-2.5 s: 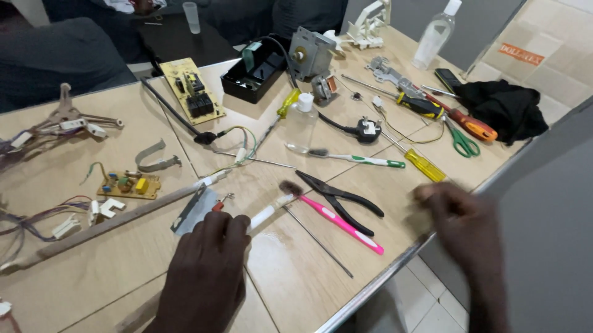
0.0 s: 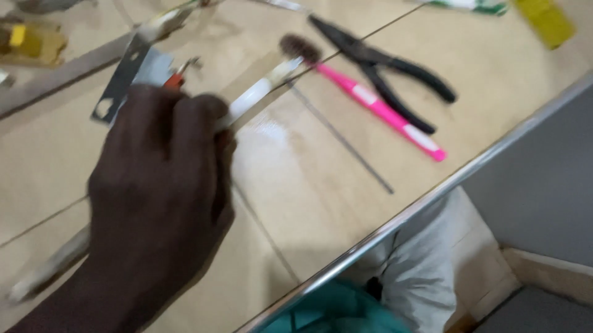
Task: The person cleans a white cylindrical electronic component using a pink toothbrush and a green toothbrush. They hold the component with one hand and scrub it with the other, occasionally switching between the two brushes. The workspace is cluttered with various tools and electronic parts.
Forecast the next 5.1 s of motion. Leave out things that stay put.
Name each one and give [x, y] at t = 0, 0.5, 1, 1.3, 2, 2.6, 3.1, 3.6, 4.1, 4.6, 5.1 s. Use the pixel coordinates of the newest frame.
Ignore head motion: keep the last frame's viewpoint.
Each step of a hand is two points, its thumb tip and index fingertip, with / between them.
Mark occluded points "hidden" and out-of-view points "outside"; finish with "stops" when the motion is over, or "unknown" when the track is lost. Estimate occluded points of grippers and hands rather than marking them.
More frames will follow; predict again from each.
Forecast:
white cylindrical tube component: [162, 176] [143, 180] [130, 195] [146, 193] [148, 196] [157, 187] [158, 187] [159, 186] [170, 180] [167, 181] [160, 186]
green and white toothbrush: [454, 4] [454, 4] [454, 4] [454, 4] [454, 4] [454, 4] [454, 4] [454, 4] [454, 4] [454, 4] [419, 4]
left hand: [220, 127]/[220, 123] [195, 125]/[198, 119] [204, 132]/[206, 138] [200, 161]/[219, 135] [204, 125]/[219, 136] [202, 145]/[224, 140] [212, 159]/[230, 129] [222, 147]/[233, 133] [223, 144]/[236, 126] [217, 140]/[232, 133] [218, 134]/[227, 133]

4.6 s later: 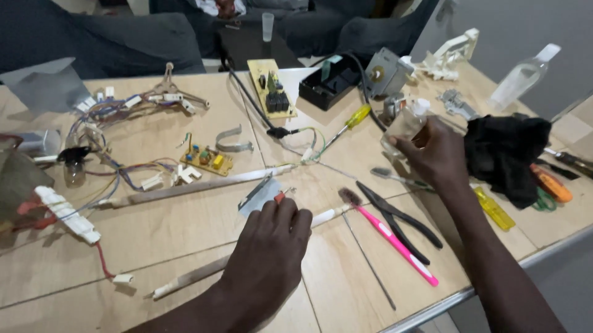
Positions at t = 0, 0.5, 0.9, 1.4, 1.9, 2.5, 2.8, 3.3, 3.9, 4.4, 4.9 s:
white cylindrical tube component: [252, 251] [248, 252] [244, 254] [268, 250] [244, 254] [246, 252] [245, 253] stops
green and white toothbrush: [412, 183] [414, 187] [542, 149] [547, 155] [552, 161] [353, 247] [357, 245] [352, 248] [360, 251] [363, 230] [406, 260]
black cloth: [506, 153] [506, 153] [506, 151] outside [465, 138] stops
left hand: [290, 233]/[300, 231] [293, 229]/[298, 230] [302, 233]/[299, 231] [303, 234]/[301, 230] [302, 234]/[299, 231] [277, 237]/[295, 234] [275, 235]/[294, 235] [271, 242]/[293, 233] [267, 244]/[294, 235] [268, 239]/[294, 232] [261, 241]/[286, 232]
right hand: [392, 139]/[412, 138] [412, 192]/[408, 186] [481, 155]/[531, 128] outside [552, 177]/[545, 154] [358, 262]/[353, 238] [350, 263]/[345, 240] [355, 262]/[343, 233] [364, 269]/[351, 235] [372, 252]/[361, 226] [404, 271]/[393, 248]

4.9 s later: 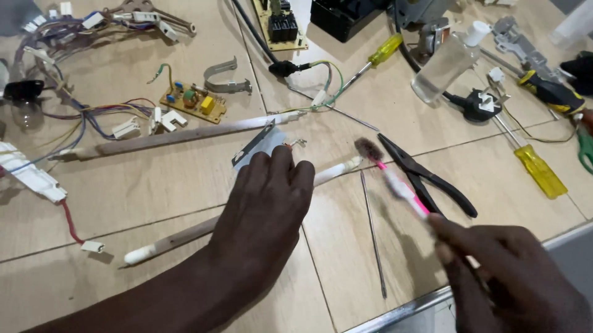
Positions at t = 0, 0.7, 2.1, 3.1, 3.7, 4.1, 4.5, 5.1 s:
white cylindrical tube component: [245, 213] [233, 211] [229, 221] [233, 226] stops
green and white toothbrush: [434, 227] [367, 194] [359, 194] [371, 196] [383, 216] [360, 222] [367, 208] [363, 212]
left hand: [268, 200]/[297, 191] [299, 191]/[314, 192] [295, 188]/[316, 174] [293, 196]/[314, 183] [291, 194]/[316, 176] [285, 196]/[312, 183] [323, 199]/[334, 159] [349, 206]/[340, 150]
right hand: [438, 245]/[428, 216] [379, 224]/[369, 192] [369, 220]/[360, 186] [378, 221]/[367, 191] [381, 234]/[375, 205] [368, 238]/[356, 208] [365, 224]/[355, 198] [343, 240]/[334, 223]

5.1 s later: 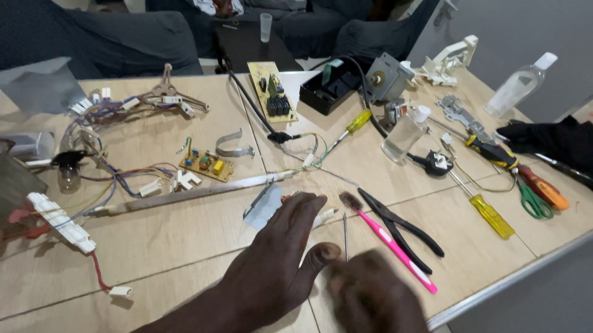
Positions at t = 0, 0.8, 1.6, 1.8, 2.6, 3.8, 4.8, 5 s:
green and white toothbrush: [347, 253] [343, 258] [343, 261] [340, 255] [336, 245] [338, 252] stops
left hand: [334, 246]/[326, 202] [327, 243]/[323, 203] [364, 302]/[352, 233] outside/[368, 257] outside/[379, 284] outside/[385, 303] [385, 332]/[386, 296] [385, 332]/[386, 295]
right hand: [332, 278]/[324, 265] [338, 278]/[329, 256] [349, 266]/[334, 255] [357, 264]/[337, 248] [355, 278]/[345, 269] [359, 283]/[339, 251] [355, 282]/[338, 248] [355, 284]/[337, 253]

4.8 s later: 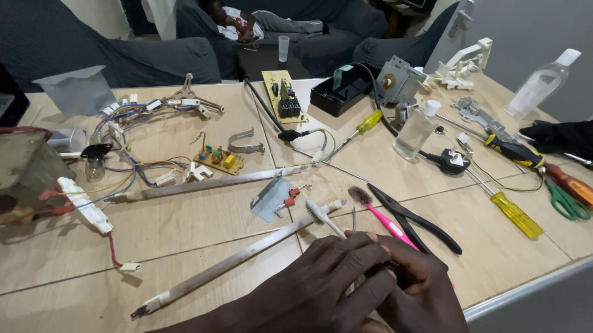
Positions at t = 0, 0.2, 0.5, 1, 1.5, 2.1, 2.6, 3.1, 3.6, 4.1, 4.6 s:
white cylindrical tube component: [243, 254] [243, 254] [243, 254] [243, 254] [243, 254] [243, 254] [243, 254] [243, 254] [243, 254] [242, 252] [256, 261]
green and white toothbrush: [343, 236] [343, 236] [343, 237] [344, 238] [343, 237] [344, 239] [365, 234] [399, 220] [404, 207] stops
left hand: [385, 310]/[388, 278] [384, 311]/[389, 277] [383, 306]/[389, 278] [383, 310]/[390, 277] [381, 303]/[389, 279] [382, 312]/[386, 281] [404, 330]/[403, 298] [391, 327]/[388, 286] [384, 317]/[361, 314] [292, 235]/[298, 225] [296, 241]/[297, 243]
right hand: [358, 269]/[343, 237] [357, 268]/[341, 240] [356, 270]/[339, 245] [355, 268]/[339, 246] [356, 269]/[341, 238] [358, 269]/[343, 244] [385, 283]/[369, 248] [392, 238]/[396, 243] [398, 228]/[400, 230] [400, 224]/[405, 233] [401, 225]/[402, 219]

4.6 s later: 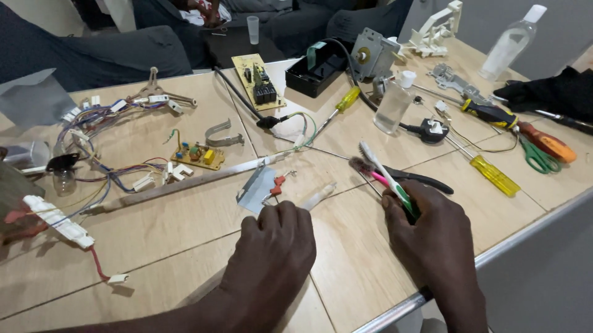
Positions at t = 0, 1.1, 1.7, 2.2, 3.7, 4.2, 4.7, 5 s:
white cylindrical tube component: [250, 254] [271, 264] [273, 261] [259, 271] [271, 260] [276, 262] [281, 255] [285, 240]
green and white toothbrush: [390, 182] [407, 185] [415, 189] [413, 199] [421, 203] [426, 202] [448, 201] [455, 202]
left hand: [288, 229]/[289, 231] [323, 236]/[326, 233] [338, 234]/[331, 228] [347, 234]/[331, 233] [331, 244]/[331, 234] [349, 256]/[328, 252] [344, 246]/[326, 249] [342, 235]/[326, 242]
right hand: [388, 200]/[388, 194] [394, 214]/[381, 210] [391, 225]/[379, 219] [389, 234]/[374, 231] [388, 246]/[379, 227] [391, 244]/[379, 231] [404, 237]/[392, 221] [414, 237]/[394, 219]

